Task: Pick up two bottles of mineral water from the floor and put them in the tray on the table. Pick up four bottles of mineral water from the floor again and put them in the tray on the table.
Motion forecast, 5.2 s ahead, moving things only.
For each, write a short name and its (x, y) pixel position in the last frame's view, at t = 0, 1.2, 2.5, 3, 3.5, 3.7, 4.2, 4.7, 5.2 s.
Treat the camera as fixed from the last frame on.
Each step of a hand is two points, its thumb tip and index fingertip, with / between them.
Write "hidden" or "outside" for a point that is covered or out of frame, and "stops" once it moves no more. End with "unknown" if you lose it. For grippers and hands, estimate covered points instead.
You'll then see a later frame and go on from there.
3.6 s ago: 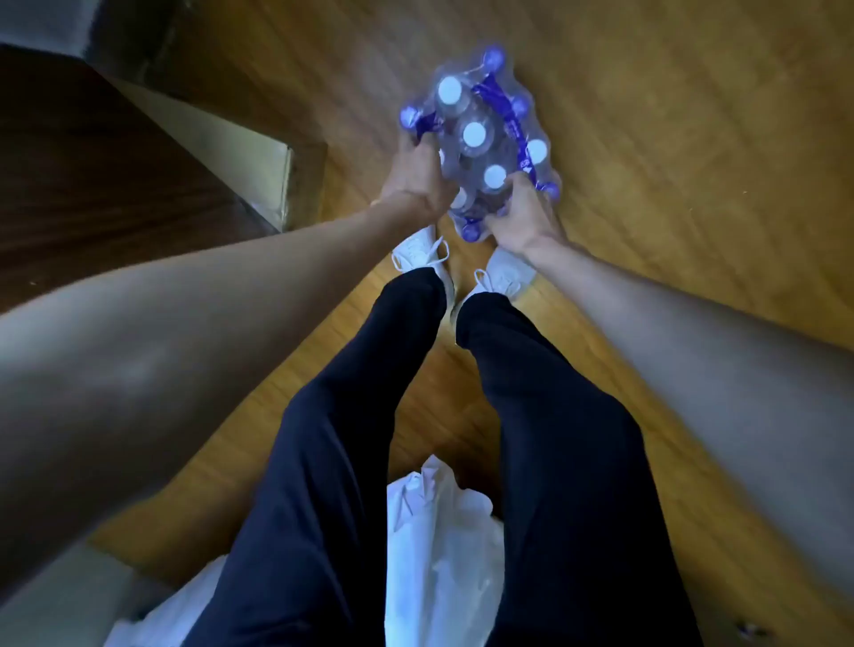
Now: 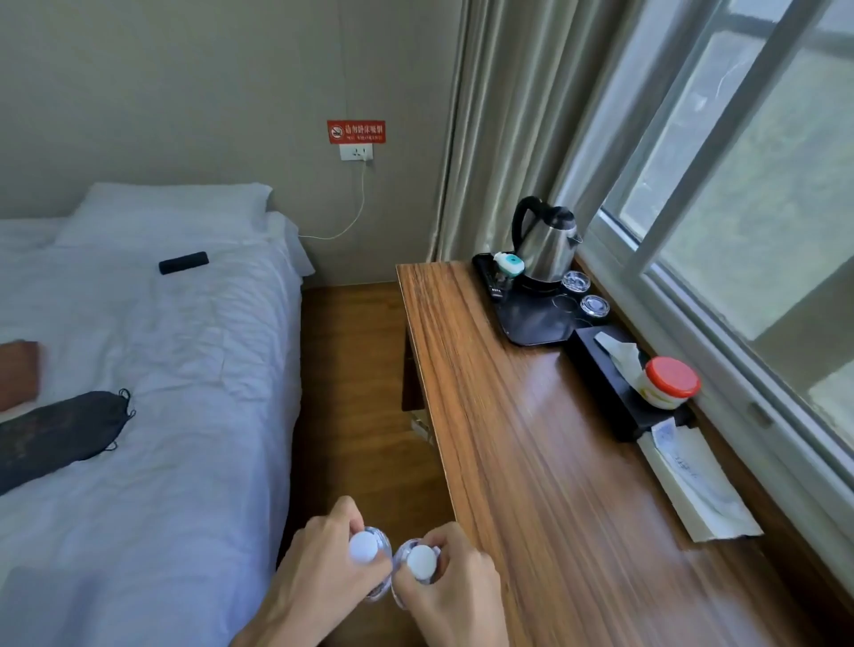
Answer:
clear water bottle with white cap and blue label: (371, 559) (423, 272) (488, 269) (484, 262) (480, 273) stops
clear water bottle with white cap and blue label: (415, 571) (441, 296) (493, 290) (494, 292) stops
left hand: (386, 551)/(356, 542) (439, 249)/(427, 238) (498, 244)/(499, 237) (490, 235)/(498, 230) (507, 244)/(518, 240) (509, 300)/(534, 299) (481, 523)/(535, 538) outside outside
right hand: (388, 557)/(411, 554) (441, 259)/(452, 265) (499, 249)/(508, 260) (492, 255)/(510, 260) (499, 262)/(528, 275) (498, 314)/(532, 335) (446, 550)/(486, 620) outside outside

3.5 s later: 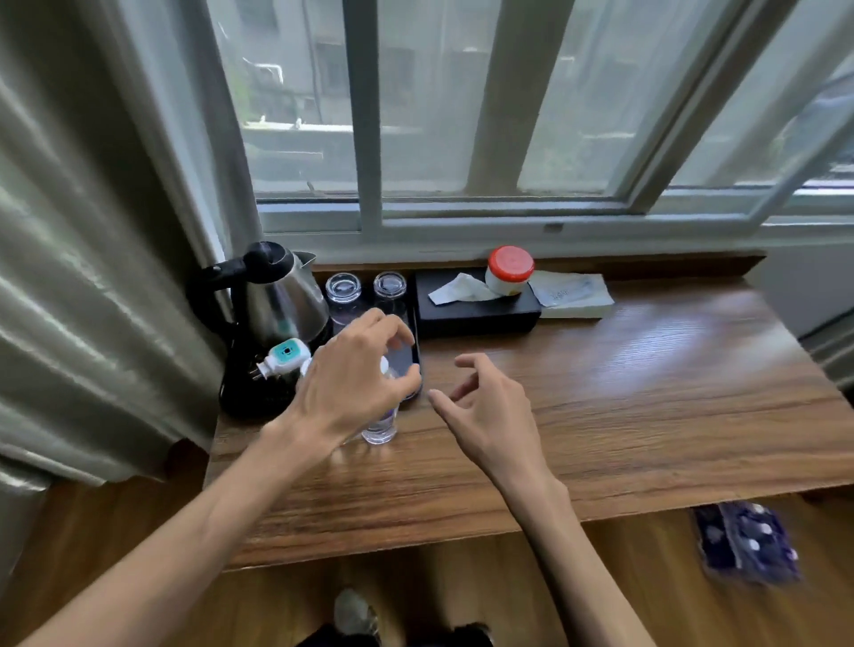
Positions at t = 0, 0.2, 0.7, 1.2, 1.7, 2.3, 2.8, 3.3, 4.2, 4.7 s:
clear water bottle with white cap and blue label: hidden hidden hidden hidden hidden (753, 547) (753, 547) (752, 542) (825, 528) outside
clear water bottle with white cap and blue label: hidden hidden hidden hidden hidden (777, 529) (777, 529) (768, 527) (846, 520) outside
left hand: (418, 365)/(412, 345) (536, 394)/(527, 360) (782, 498)/(763, 446) outside outside outside (795, 517)/(773, 502) (759, 540)/(750, 531) (837, 533)/(822, 519) outside
right hand: (429, 387)/(456, 353) (546, 416)/(568, 381) (792, 540)/(814, 505) outside outside outside (802, 539)/(800, 537) (760, 527)/(767, 524) (839, 517)/(845, 521) outside

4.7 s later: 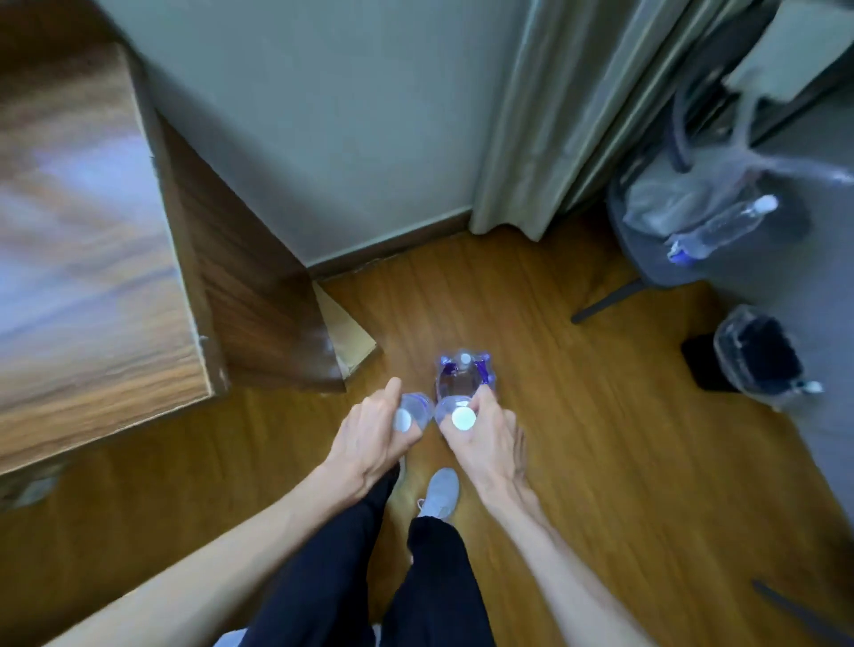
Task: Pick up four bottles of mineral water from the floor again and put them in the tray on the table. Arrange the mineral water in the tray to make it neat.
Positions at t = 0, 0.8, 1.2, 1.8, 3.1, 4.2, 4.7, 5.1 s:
clear water bottle with white cap and blue label: (412, 414) outside outside outside outside outside outside outside
clear water bottle with white cap and blue label: (456, 415) outside outside outside outside outside outside outside
left hand: (418, 423)/(395, 410) outside outside outside outside outside outside outside
right hand: (450, 414)/(474, 415) outside outside outside outside outside outside outside

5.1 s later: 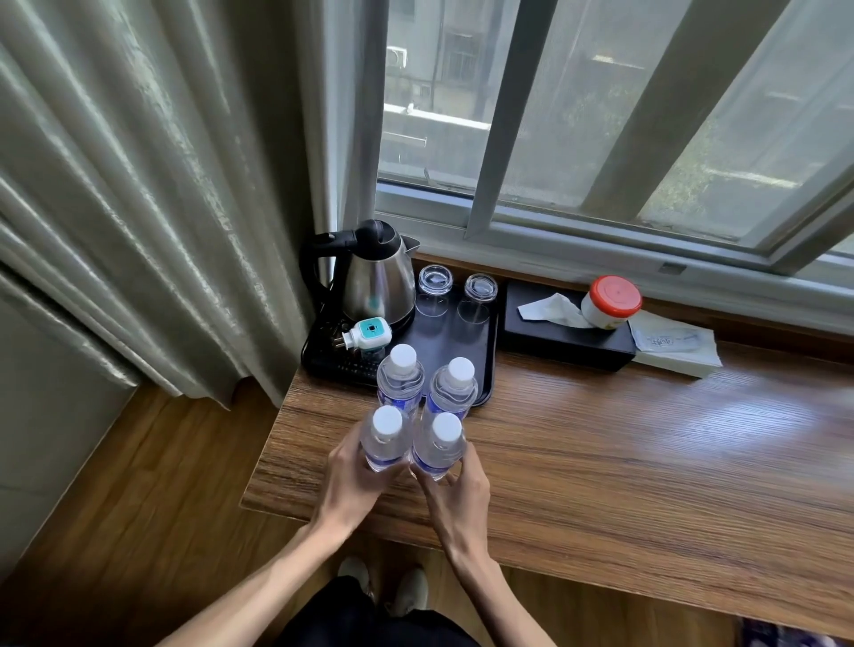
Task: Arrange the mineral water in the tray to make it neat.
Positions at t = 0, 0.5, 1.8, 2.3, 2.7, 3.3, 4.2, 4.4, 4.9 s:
clear water bottle with white cap and blue label: (400, 382) (400, 382) (400, 382) (400, 382) (400, 382) (400, 382) (401, 389) (417, 354) (442, 316)
clear water bottle with white cap and blue label: (452, 390) (452, 390) (452, 390) (452, 390) (452, 390) (452, 390) (451, 396) (469, 367) (481, 332)
clear water bottle with white cap and blue label: (386, 439) (315, 412) (450, 253) (451, 266) stops
clear water bottle with white cap and blue label: (438, 446) (466, 457) (484, 282) (483, 285) (485, 284) (486, 277) stops
left hand: (412, 470)/(386, 423) (364, 452)/(347, 413) (455, 320)/(446, 289) (456, 322)/(443, 297) (461, 317)/(441, 297) (417, 338)/(415, 315) (428, 417)/(408, 387) (446, 385)/(423, 359) (469, 341)/(443, 318)
right hand: (411, 460)/(446, 428) (424, 494)/(467, 458) (460, 320)/(477, 309) (459, 320)/(478, 309) (462, 318)/(484, 308) (490, 347)/(506, 316) (430, 409)/(453, 380) (445, 387)/(476, 355) (459, 351)/(487, 336)

